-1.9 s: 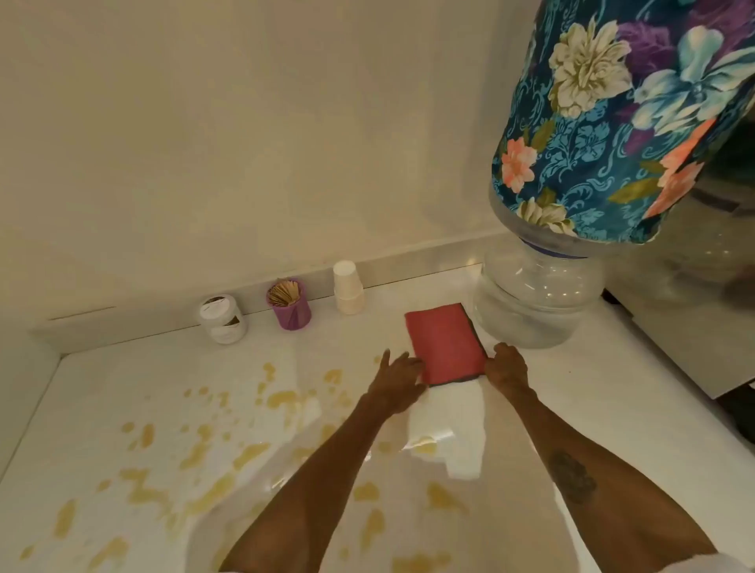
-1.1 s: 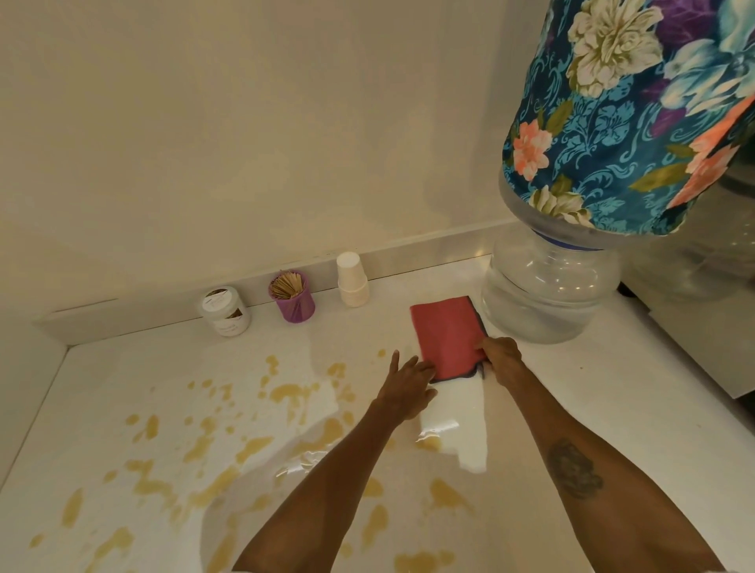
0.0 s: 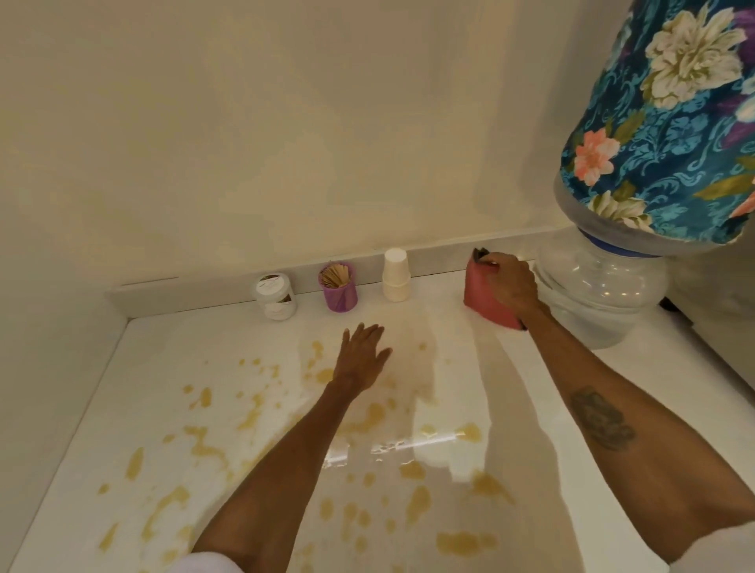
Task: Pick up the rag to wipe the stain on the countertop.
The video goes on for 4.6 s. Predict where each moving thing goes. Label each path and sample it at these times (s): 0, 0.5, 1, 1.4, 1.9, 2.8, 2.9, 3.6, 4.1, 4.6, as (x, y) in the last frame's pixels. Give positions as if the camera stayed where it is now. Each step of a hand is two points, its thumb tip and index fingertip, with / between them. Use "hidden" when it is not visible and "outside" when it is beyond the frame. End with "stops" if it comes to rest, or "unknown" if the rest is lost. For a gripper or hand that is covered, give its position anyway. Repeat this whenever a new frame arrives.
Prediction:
red rag with dark gray trim: (491, 292) (433, 354) (426, 366) (422, 373) (432, 355) (328, 363) (327, 365) (342, 370) (263, 392) (251, 375)
left hand: (385, 348)/(376, 326) (276, 383)/(268, 360) (132, 411)/(128, 391) (129, 399)/(126, 382) (145, 400)/(141, 377) (144, 398)/(147, 373) (142, 398)/(145, 373) (139, 396)/(147, 373) (132, 394)/(142, 372) (130, 393)/(141, 369)
right hand: (482, 272)/(473, 266) (429, 368)/(421, 355) (420, 385)/(416, 372) (416, 359)/(424, 362) (407, 341)/(423, 327) (303, 360)/(312, 337) (310, 355)/(319, 332) (319, 363)/(329, 335) (238, 391)/(238, 364) (219, 375)/(226, 349)

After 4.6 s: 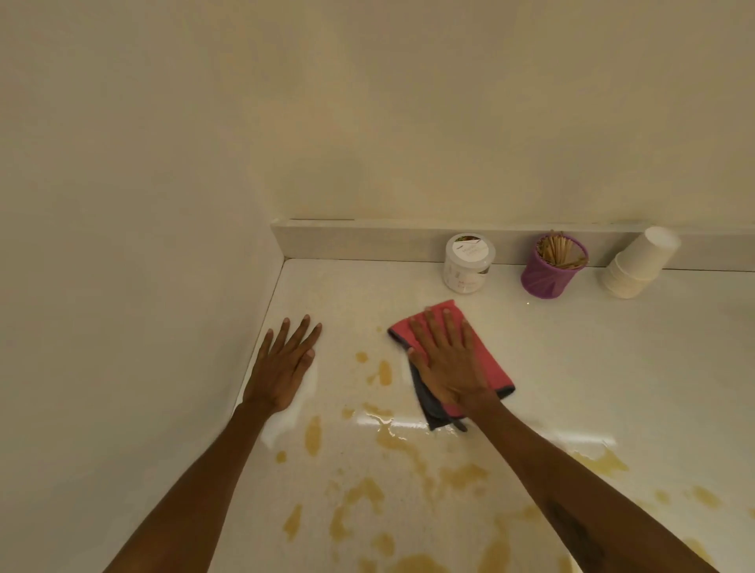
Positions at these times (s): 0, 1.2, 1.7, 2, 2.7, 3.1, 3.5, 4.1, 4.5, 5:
red rag with dark gray trim: (451, 362) (393, 390) (386, 400) (366, 491) outside (361, 547) outside outside outside outside
left hand: (307, 350)/(314, 324) (303, 349)/(308, 323) (267, 402)/(270, 373) (248, 452)/(250, 416) (246, 455)/(243, 421) (247, 476)/(244, 440) (265, 506)/(250, 469) (263, 516)/(250, 476) (272, 523)/(255, 482) (315, 521)/(290, 475)
right hand: (412, 353)/(415, 320) (358, 396)/(352, 361) (347, 388)/(347, 353) (340, 500)/(315, 468) outside (314, 556)/(302, 508) outside outside/(357, 569) outside outside/(488, 530)

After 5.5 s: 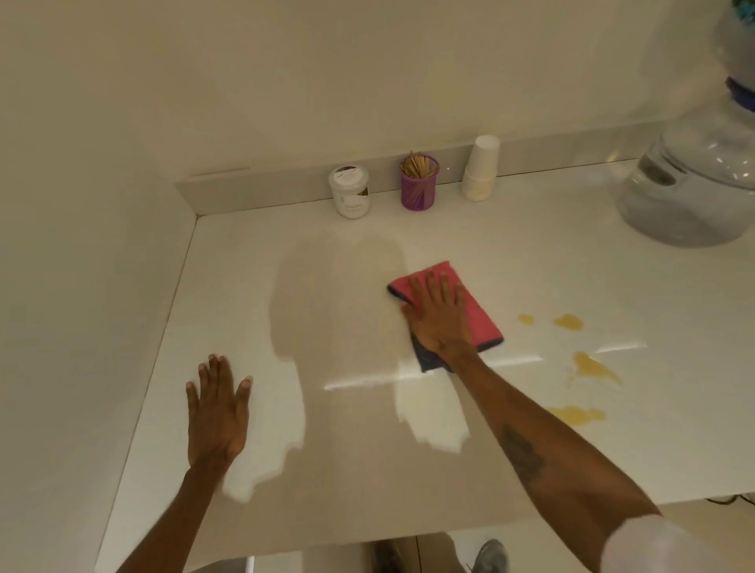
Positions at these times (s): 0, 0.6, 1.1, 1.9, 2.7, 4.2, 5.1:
red rag with dark gray trim: (445, 314) (559, 372) (651, 389) (650, 329) (409, 450) (552, 268) (433, 270)
left hand: (243, 383)/(217, 363) (289, 395)/(253, 376) (294, 393)/(260, 374) (293, 386)/(264, 370) (270, 397)/(252, 379) (277, 391)/(258, 372) (275, 389)/(259, 369)
right hand: (408, 303)/(420, 286) (524, 358)/(521, 329) (607, 362)/(600, 332) (607, 316)/(609, 290) (382, 451)/(375, 410) (522, 261)/(524, 243) (388, 271)/(395, 254)

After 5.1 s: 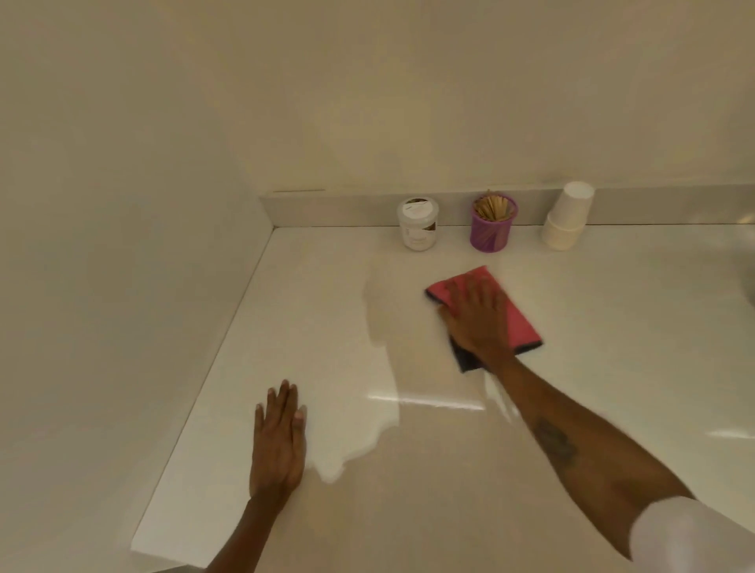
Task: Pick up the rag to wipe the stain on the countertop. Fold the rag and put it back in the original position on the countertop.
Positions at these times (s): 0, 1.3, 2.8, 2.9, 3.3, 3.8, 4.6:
red rag with dark gray trim: (484, 318) (319, 368) (492, 485) (505, 483) (490, 428) (479, 351) (708, 330)
left hand: (298, 412)/(289, 386) (270, 407)/(255, 378) (448, 454)/(452, 452) (453, 444)/(456, 442) (452, 397)/(459, 394) (452, 318)/(458, 316) (667, 289)/(664, 290)
right hand: (434, 311)/(446, 292) (280, 383)/(279, 353) unknown

